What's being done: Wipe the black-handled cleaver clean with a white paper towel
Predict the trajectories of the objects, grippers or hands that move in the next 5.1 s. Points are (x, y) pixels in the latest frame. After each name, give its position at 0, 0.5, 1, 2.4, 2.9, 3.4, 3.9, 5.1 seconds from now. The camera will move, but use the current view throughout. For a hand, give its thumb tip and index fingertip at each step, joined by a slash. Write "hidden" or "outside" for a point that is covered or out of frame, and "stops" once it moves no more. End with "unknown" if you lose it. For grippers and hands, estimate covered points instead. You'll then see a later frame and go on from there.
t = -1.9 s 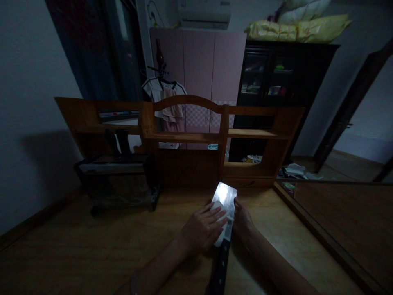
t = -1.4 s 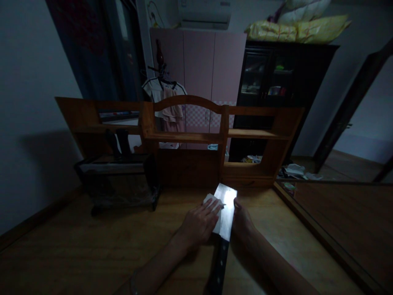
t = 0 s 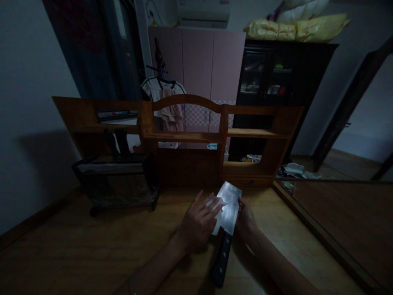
black-handled cleaver: (227, 224) (226, 227) (223, 229) (218, 240) (218, 242) (216, 241) (215, 243) (212, 251)
white paper towel: (216, 216) (221, 213) (216, 206) (213, 211) (206, 204) (205, 202) (204, 201) (208, 203)
left hand: (216, 221)/(226, 207) (221, 230)/(232, 219) (218, 221)/(227, 210) (214, 215)/(224, 204) (209, 209)/(215, 197) (207, 206)/(213, 195) (206, 205)/(213, 194) (213, 213)/(215, 197)
right hand: (234, 198)/(226, 197) (233, 198)/(223, 200) (230, 199)/(218, 200) (223, 200)/(212, 208) (223, 199)/(210, 208) (218, 213)/(214, 211) (211, 224)/(208, 215) (207, 234)/(204, 227)

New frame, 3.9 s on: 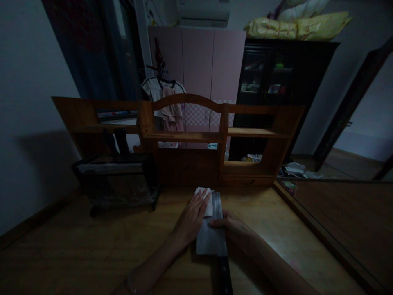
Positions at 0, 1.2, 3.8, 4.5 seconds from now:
black-handled cleaver: (216, 243) (212, 252) stops
white paper towel: (204, 202) (208, 204) (215, 207) (213, 207)
left hand: (206, 206)/(213, 194) (213, 214)/(215, 197) (218, 220)/(220, 202) (210, 212)/(213, 198)
right hand: (211, 224)/(208, 216) (207, 234)/(204, 227) (210, 231)/(203, 210) (208, 232)/(204, 223)

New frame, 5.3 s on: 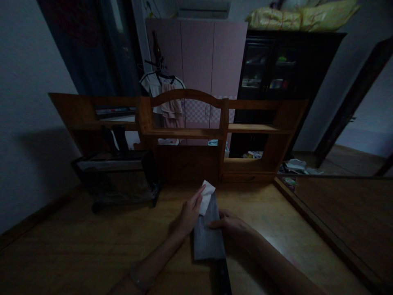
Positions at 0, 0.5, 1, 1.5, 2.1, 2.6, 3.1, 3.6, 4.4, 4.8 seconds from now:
black-handled cleaver: (213, 247) (213, 247) (216, 243) (216, 242) (214, 244) (217, 234) (218, 225) (218, 224) stops
white paper towel: (206, 197) (211, 202) (214, 201) (213, 200) (212, 198) (215, 200) (210, 196) (226, 218) (216, 206) (228, 221)
left hand: (203, 196)/(205, 186) (211, 207)/(215, 198) (213, 211)/(218, 198) (214, 211)/(217, 195) (212, 208)/(215, 194) (215, 212)/(219, 196) (214, 208)/(213, 191) (231, 240)/(237, 214) (223, 222)/(226, 201) (228, 237)/(236, 222)
right hand: (210, 226)/(205, 219) (210, 227)/(206, 218) (212, 224)/(209, 218) (213, 224)/(210, 218) (212, 229)/(207, 218) (230, 190)/(211, 204) (236, 189)/(219, 199) (235, 190)/(220, 199) (236, 191)/(221, 192) (236, 192)/(225, 200)

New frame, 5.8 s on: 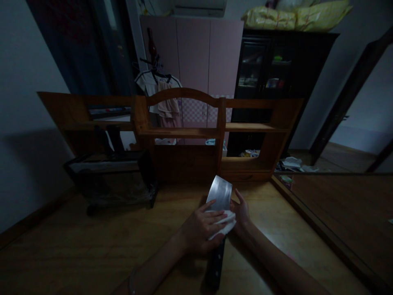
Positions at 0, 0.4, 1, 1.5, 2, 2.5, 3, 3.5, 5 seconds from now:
white paper towel: (223, 224) (216, 209) (223, 214) (219, 215) (210, 197) (219, 213) (220, 217) (221, 223) (201, 188)
left hand: (224, 236)/(236, 223) (215, 216)/(222, 206) (221, 226)/(230, 214) (216, 219)/(225, 213) (209, 209)/(218, 198) (217, 220)/(226, 209) (218, 221)/(229, 211) (213, 216)/(227, 224) (196, 197)/(202, 183)

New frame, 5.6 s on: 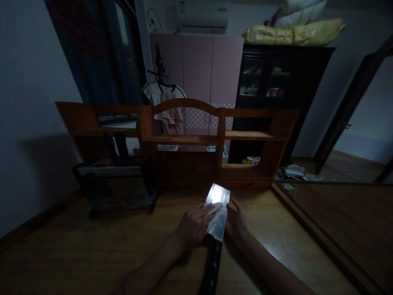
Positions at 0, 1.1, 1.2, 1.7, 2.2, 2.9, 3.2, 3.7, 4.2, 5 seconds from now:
white paper towel: (216, 216) (200, 196) (197, 195) (221, 225) (210, 216) (208, 214) (210, 217) (209, 217) (205, 206) (213, 219)
left hand: (210, 219)/(222, 212) (197, 204)/(205, 192) (190, 203)/(201, 190) (216, 231)/(230, 222) (205, 212)/(218, 211) (200, 207)/(214, 208) (202, 210)/(217, 212) (201, 208)/(215, 211) (198, 205)/(208, 201) (207, 214)/(220, 215)

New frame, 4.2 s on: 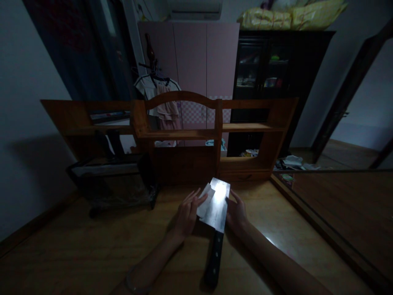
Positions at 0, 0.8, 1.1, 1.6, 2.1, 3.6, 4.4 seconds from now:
white paper towel: (205, 200) (213, 212) (209, 199) (211, 210) (206, 199) (218, 212) (211, 199)
left hand: (198, 199)/(208, 195) (208, 207)/(221, 207) (202, 201)/(214, 198) (205, 207)/(218, 203) (200, 200)/(210, 193) (212, 218)/(225, 211) (206, 209)/(217, 200)

